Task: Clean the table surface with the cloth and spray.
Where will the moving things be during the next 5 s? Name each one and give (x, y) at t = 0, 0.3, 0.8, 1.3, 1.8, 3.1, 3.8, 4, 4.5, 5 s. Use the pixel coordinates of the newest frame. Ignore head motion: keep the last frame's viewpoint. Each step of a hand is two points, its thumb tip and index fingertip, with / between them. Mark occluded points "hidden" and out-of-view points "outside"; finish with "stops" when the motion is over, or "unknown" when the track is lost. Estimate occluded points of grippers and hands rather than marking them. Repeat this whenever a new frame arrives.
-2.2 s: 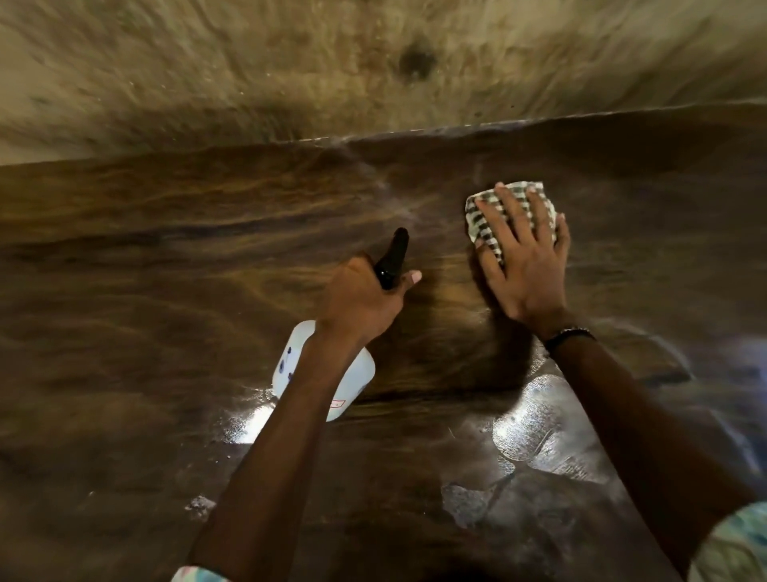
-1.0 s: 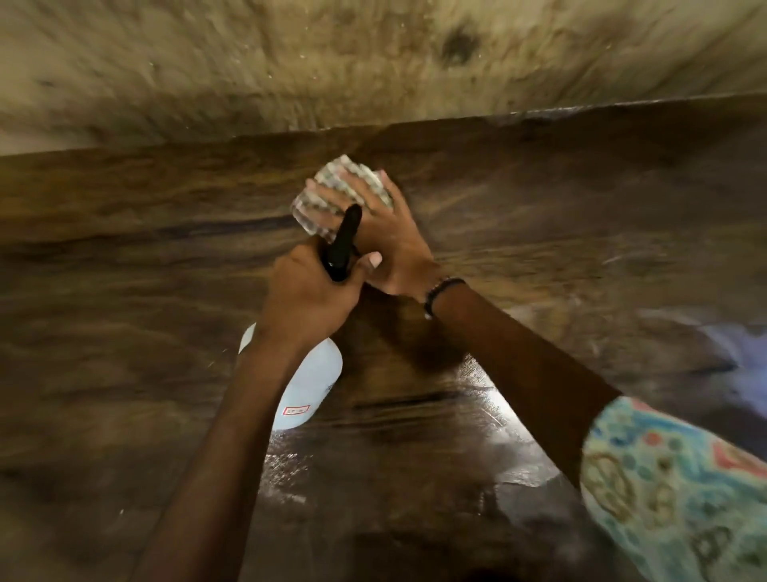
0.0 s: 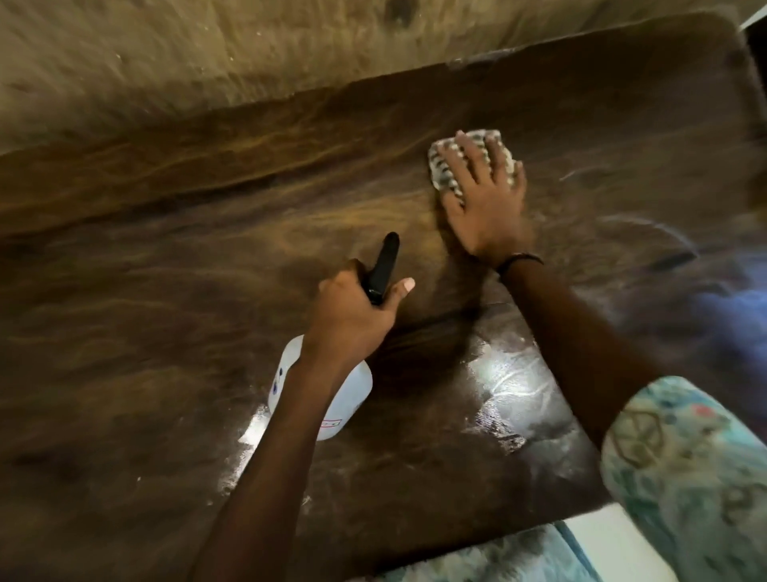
checkered cloth: (471, 166) (459, 243) (562, 221) (515, 366) (494, 345) (625, 396) (610, 452) (505, 444) (605, 428) (675, 448)
white spray bottle with black nozzle: (336, 366) (411, 404) (518, 491) (516, 513) (520, 538) outside outside outside outside outside
left hand: (411, 276)/(379, 288) (487, 314)/(450, 324) (578, 392)/(523, 379) (564, 411)/(513, 411) (556, 435)/(517, 433) (594, 562)/(559, 548) (547, 573)/(525, 561) (528, 568)/(509, 565) (572, 572)/(549, 567) (667, 539)/(629, 520)
right hand: (445, 189)/(447, 146) (453, 282)/(431, 245) (544, 252)/(529, 212) (518, 410)/(489, 384) (488, 383)/(465, 352) (604, 427)/(589, 382) (595, 484)/(579, 440) (499, 488)/(474, 448) (590, 460)/(571, 415) (665, 482)/(644, 437)

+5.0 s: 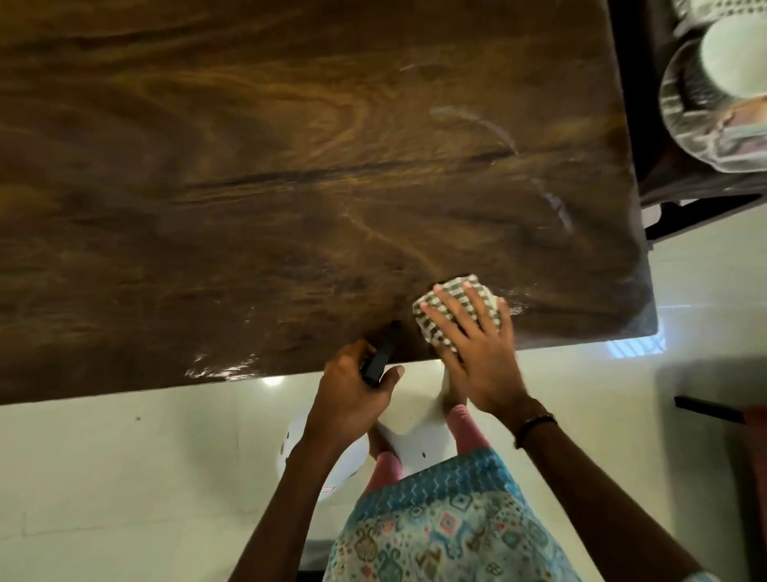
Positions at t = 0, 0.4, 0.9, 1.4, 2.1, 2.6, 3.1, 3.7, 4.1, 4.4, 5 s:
checkered cloth: (457, 313) (591, 320) (575, 263) (615, 235) (506, 231) (503, 245) (608, 234) (613, 210) (525, 152) (534, 199) (487, 227)
white spray bottle with black nozzle: (334, 433) (446, 409) (477, 376) (475, 350) (465, 364) (441, 345) (461, 300) (471, 267) (443, 247) (413, 239) (394, 219)
left hand: (403, 364)/(384, 354) (518, 346)/(487, 336) (548, 314)/(510, 306) (549, 287)/(510, 288) (514, 284)/(484, 290) (491, 265)/(462, 274) (537, 238)/(502, 247) (542, 199)/(509, 210) (505, 174)/(481, 187) (475, 169)/(452, 184) (454, 150)/(434, 168)
right hand: (442, 342)/(434, 302) (575, 347)/(564, 309) (548, 291)/(547, 253) (589, 257)/(589, 220) (490, 261)/(479, 225) (482, 275)/(474, 238) (580, 259)/(581, 221) (587, 231)/(586, 200) (498, 181)/(499, 140) (520, 232)/(505, 194) (477, 262)/(455, 226)

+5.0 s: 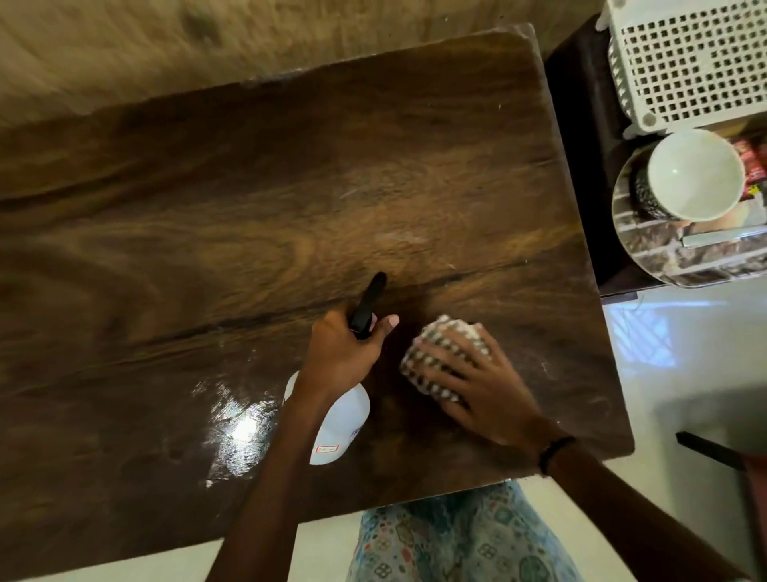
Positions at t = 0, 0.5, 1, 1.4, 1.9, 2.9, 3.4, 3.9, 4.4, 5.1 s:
checkered cloth: (445, 356) (448, 302) (546, 235) (544, 209) (507, 201) (442, 59) (500, 34) (516, 45) (441, 143) (464, 180)
white spray bottle with black nozzle: (337, 395) (368, 369) (442, 331) (451, 296) (438, 253) (379, 249) (352, 273) (339, 291) (331, 327) (310, 320)
left hand: (393, 313)/(378, 320) (424, 288)/(406, 294) (509, 251)/(478, 263) (512, 210)/(481, 223) (497, 166)/(474, 181) (432, 159)/(414, 172) (404, 183)/(386, 197) (390, 197)/(374, 208) (390, 237)/(373, 248) (354, 218)/(331, 237)
right hand: (438, 394)/(411, 359) (434, 337)/(415, 300) (523, 259)/(522, 217) (517, 234)/(520, 192) (488, 233)/(477, 195) (417, 85)/(415, 45) (471, 60)/(478, 16) (487, 69)/(498, 27) (427, 176)/(414, 139) (444, 207)/(440, 167)

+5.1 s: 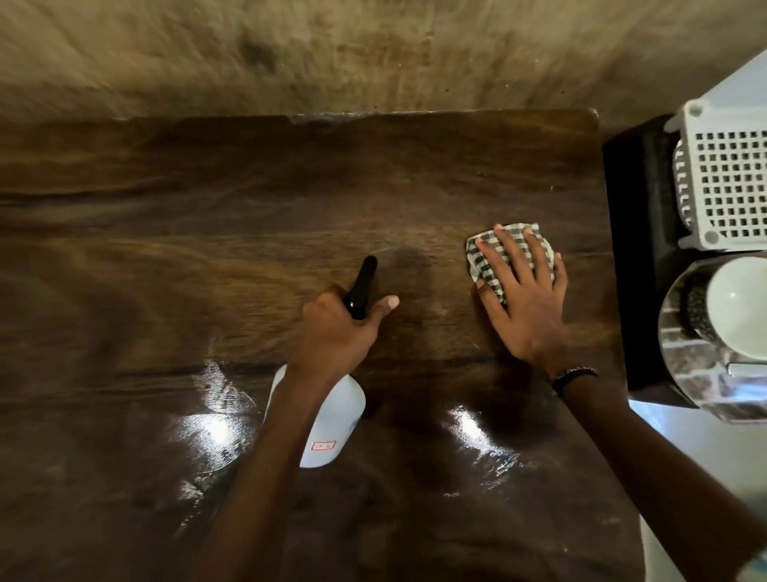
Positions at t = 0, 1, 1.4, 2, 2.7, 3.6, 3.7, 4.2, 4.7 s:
checkered cloth: (509, 262) (342, 129) (368, 212) (411, 320) (562, 539) (348, 221) (357, 261) (382, 398) (424, 527)
white spray bottle with black nozzle: (326, 392) (224, 351) (237, 386) (278, 478) (348, 571) (315, 423) (307, 437) (286, 551) outside
left hand: (393, 291)/(362, 302) (283, 253)/(265, 270) (299, 288)/(284, 303) (343, 372)/(328, 379) (420, 469)/(399, 466) (383, 326)/(366, 335) (376, 339)/(359, 346) (357, 446)/(339, 449) (291, 547)/(278, 541)
right hand: (484, 285)/(485, 242) (319, 157)/(317, 119) (339, 240)/(343, 198) (379, 349)/(382, 300) (528, 560)/(536, 508) (327, 260)/(320, 225) (345, 302)/(332, 264) (347, 438)/(340, 396) (390, 555)/(397, 502)

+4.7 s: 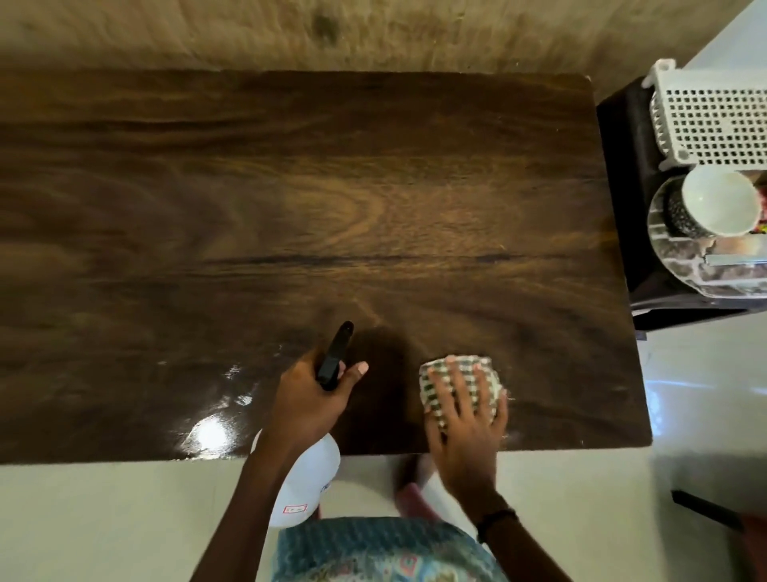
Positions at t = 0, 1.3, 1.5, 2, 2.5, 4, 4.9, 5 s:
checkered cloth: (460, 390) (265, 303) (165, 370) (148, 414) (136, 189) outside outside outside
white spray bottle with black nozzle: (302, 456) (7, 405) outside outside outside outside outside outside
left hand: (363, 361)/(349, 367) (102, 319)/(97, 336) (88, 346)/(72, 364) (47, 373)/(47, 385) outside outside outside outside
right hand: (431, 414)/(436, 372) (223, 320)/(239, 280) (131, 408)/(123, 367) (115, 458)/(101, 417) (106, 212)/(103, 176) outside outside outside

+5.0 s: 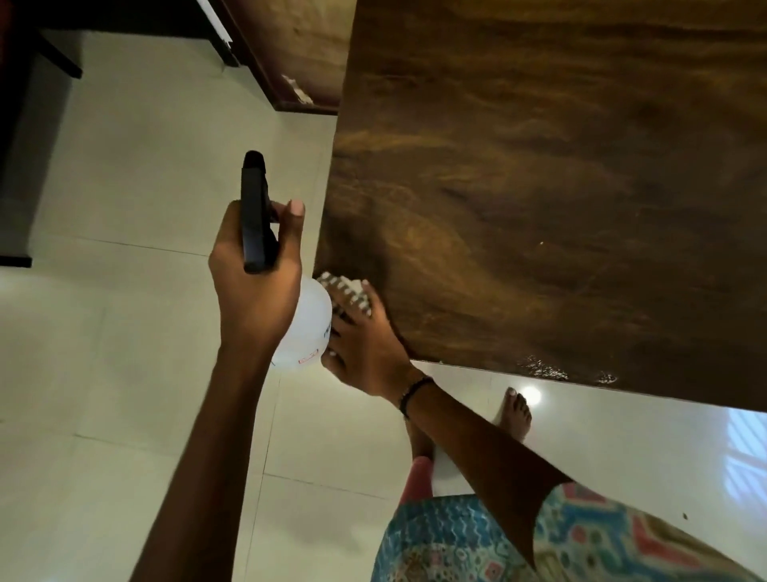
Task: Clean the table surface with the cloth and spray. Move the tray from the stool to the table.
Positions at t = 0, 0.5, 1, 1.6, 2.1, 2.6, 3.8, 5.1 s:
checkered cloth: (344, 302) (460, 262) (425, 290) (427, 298) (427, 298) (427, 298) hidden hidden
white spray bottle with black nozzle: (289, 305) (323, 299) (343, 285) (343, 284) (343, 284) (343, 284) hidden hidden
left hand: (297, 200)/(287, 204) (342, 233)/(311, 221) (364, 246)/(322, 224) (391, 358)/(348, 320) outside unknown
right hand: (323, 346)/(311, 314) (419, 275)/(436, 235) (381, 310)/(403, 270) (436, 314)/(435, 293) outside unknown

